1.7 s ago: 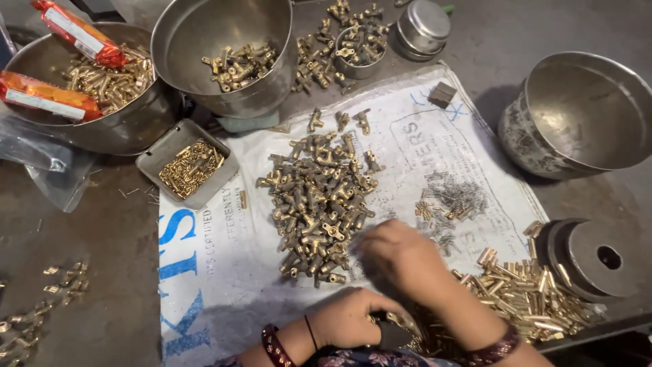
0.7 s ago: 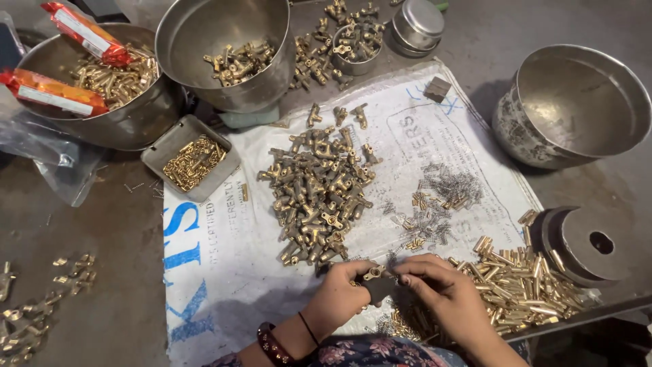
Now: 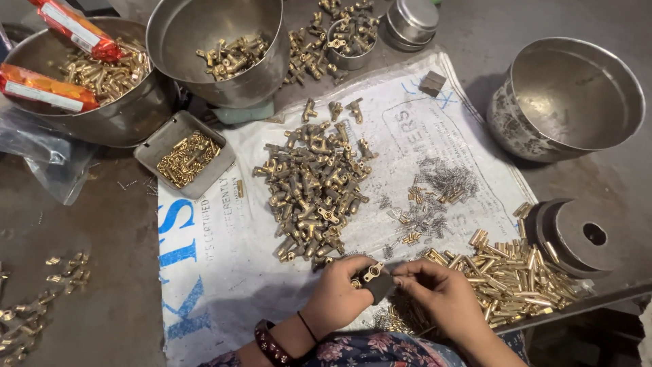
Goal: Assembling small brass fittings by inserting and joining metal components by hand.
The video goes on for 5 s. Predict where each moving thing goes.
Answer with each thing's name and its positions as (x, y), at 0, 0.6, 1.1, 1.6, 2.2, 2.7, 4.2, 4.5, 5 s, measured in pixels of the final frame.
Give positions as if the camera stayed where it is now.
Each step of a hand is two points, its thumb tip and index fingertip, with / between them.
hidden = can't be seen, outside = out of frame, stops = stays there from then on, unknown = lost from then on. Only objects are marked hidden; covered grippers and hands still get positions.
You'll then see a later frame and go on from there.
brass T-shaped fitting: (374, 271) (381, 283) (379, 270) (381, 273) (378, 277) (356, 301) hidden (121, 236) (121, 236)
left hand: (378, 287)/(377, 265) (378, 294)/(387, 268) (389, 286)/(397, 279) (385, 292)/(396, 285) (390, 295)/(393, 290) (384, 277)/(391, 291) (228, 285)/(230, 274) (289, 257)/(283, 244) (266, 312)/(297, 278)
right hand: (403, 284)/(397, 273) (397, 281)/(399, 269) (444, 241)/(455, 232) (473, 230)/(487, 222) (399, 268)/(397, 263) (405, 247)/(403, 237) (412, 272)/(411, 267) (397, 291)/(399, 278) (361, 261)/(356, 246)

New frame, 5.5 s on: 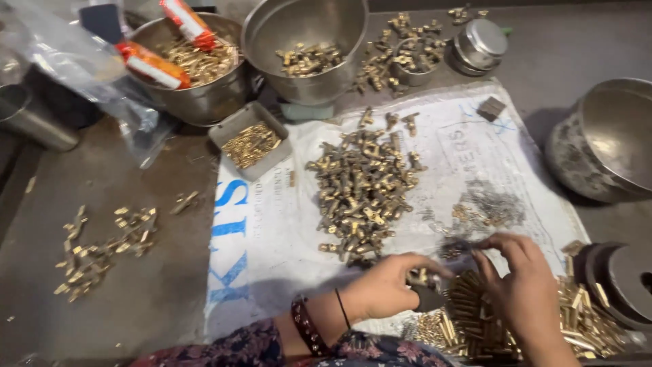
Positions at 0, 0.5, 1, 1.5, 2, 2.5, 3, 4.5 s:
brass T-shaped fitting: (420, 277) (422, 294) (421, 298) (414, 294) (413, 299) (409, 304) (404, 285) hidden
left hand: (430, 302)/(447, 282) (435, 313)/(441, 297) (418, 317)/(442, 309) (409, 313)/(423, 298) (423, 310)/(422, 318) (423, 281)/(422, 306) (406, 266)/(415, 290) (418, 307)/(430, 286)
right hand: (474, 258)/(483, 246) (439, 301)/(439, 293) (525, 281)/(547, 277) (449, 295)/(446, 285) (430, 305)/(432, 295) (451, 274)/(450, 264) (443, 283)/(442, 270) (431, 284)/(443, 279)

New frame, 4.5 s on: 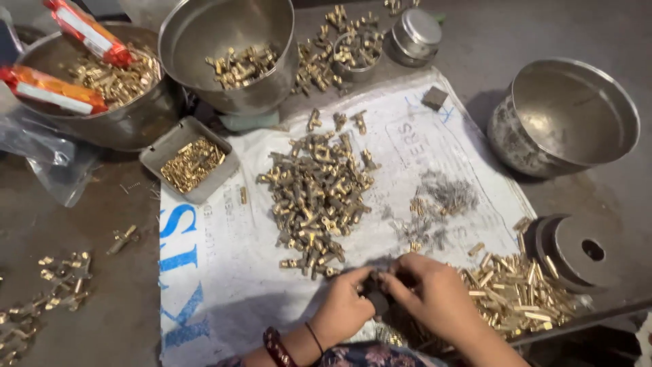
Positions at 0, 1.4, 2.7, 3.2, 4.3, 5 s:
brass T-shaped fitting: (371, 281) (386, 268) (381, 279) (387, 297) (365, 290) (358, 319)
left hand: (382, 299)/(391, 276) (382, 294)/(403, 279) (395, 300)/(396, 299) (380, 317)/(392, 311) (368, 248)/(381, 281) (365, 286)/(374, 292)
right hand: (390, 276)/(401, 267) (453, 235)/(454, 214) (444, 266)/(443, 252) (407, 290)/(404, 285) (404, 283)/(401, 269) (384, 285)/(392, 279)

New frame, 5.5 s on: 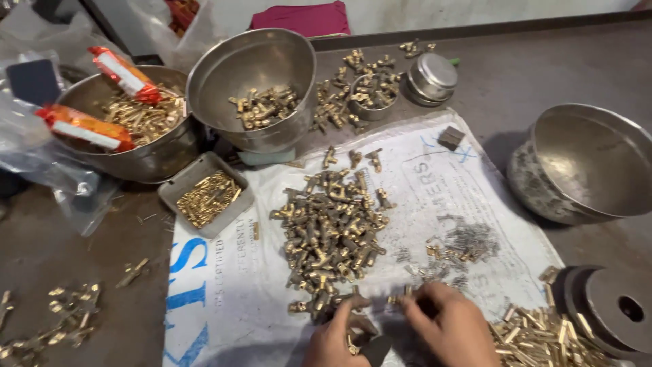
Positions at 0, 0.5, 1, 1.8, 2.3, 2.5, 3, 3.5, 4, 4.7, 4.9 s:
brass T-shaped fitting: (357, 334) (397, 339) (395, 341) (390, 343) (394, 335) (398, 337) (391, 343) (384, 341) (377, 339) (377, 350) hidden
left hand: (377, 352)/(369, 314) (388, 354)/(396, 334) (405, 363)/(406, 329) (396, 360)/(398, 334) (390, 361)/(398, 331) (395, 361)/(403, 338) (400, 363)/(407, 354) (401, 342)/(402, 349) (379, 299)/(392, 329) (374, 334)/(388, 334) (274, 345)/(284, 329)
right hand: (399, 305)/(410, 299) (439, 257)/(438, 248) (454, 286)/(452, 252) (524, 281)/(535, 265) (482, 303)/(485, 290) (429, 339)/(425, 326) (406, 344)/(407, 330) (423, 261)/(423, 250) (408, 335)/(406, 322) (399, 351)/(405, 340) (437, 341)/(441, 334)

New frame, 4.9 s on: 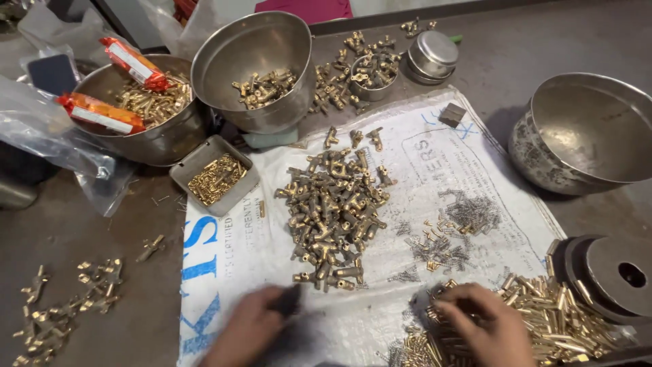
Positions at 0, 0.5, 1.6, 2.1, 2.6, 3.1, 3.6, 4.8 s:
brass T-shaped fitting: hidden hidden (308, 269) (383, 292) (402, 306) (394, 303) (401, 310) (385, 281)
left hand: (281, 318)/(291, 304) (293, 295)/(296, 271) (299, 302)/(306, 285) (378, 311)/(384, 286) (402, 323)/(407, 303) (402, 323)/(411, 304) (399, 329)/(418, 308) (383, 261)/(396, 289)
right hand: (437, 314)/(441, 307) (381, 294)/(378, 283) (418, 233)/(415, 222) (417, 244)/(412, 232) (416, 313)/(419, 299) (441, 286)/(427, 266) (470, 230)/(474, 218) (419, 237)/(424, 228)

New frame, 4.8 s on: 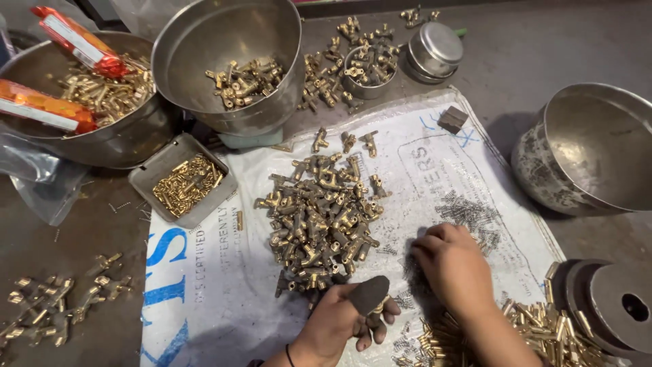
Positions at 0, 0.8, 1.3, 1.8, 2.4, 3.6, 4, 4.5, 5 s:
brass T-shaped fitting: (378, 188) (378, 188) (378, 188) (378, 188) (378, 188) (378, 188) (378, 188) (378, 186) (383, 299)
left hand: (377, 283)/(391, 313) (369, 272)/(386, 300) unknown
right hand: (414, 251)/(418, 240) (388, 314)/(390, 301) (404, 336)/(404, 330) (404, 351)/(404, 337) (456, 269)/(458, 259) (387, 312)/(390, 304) (391, 324)/(395, 316) (399, 210)/(386, 193) (410, 287)/(402, 273)

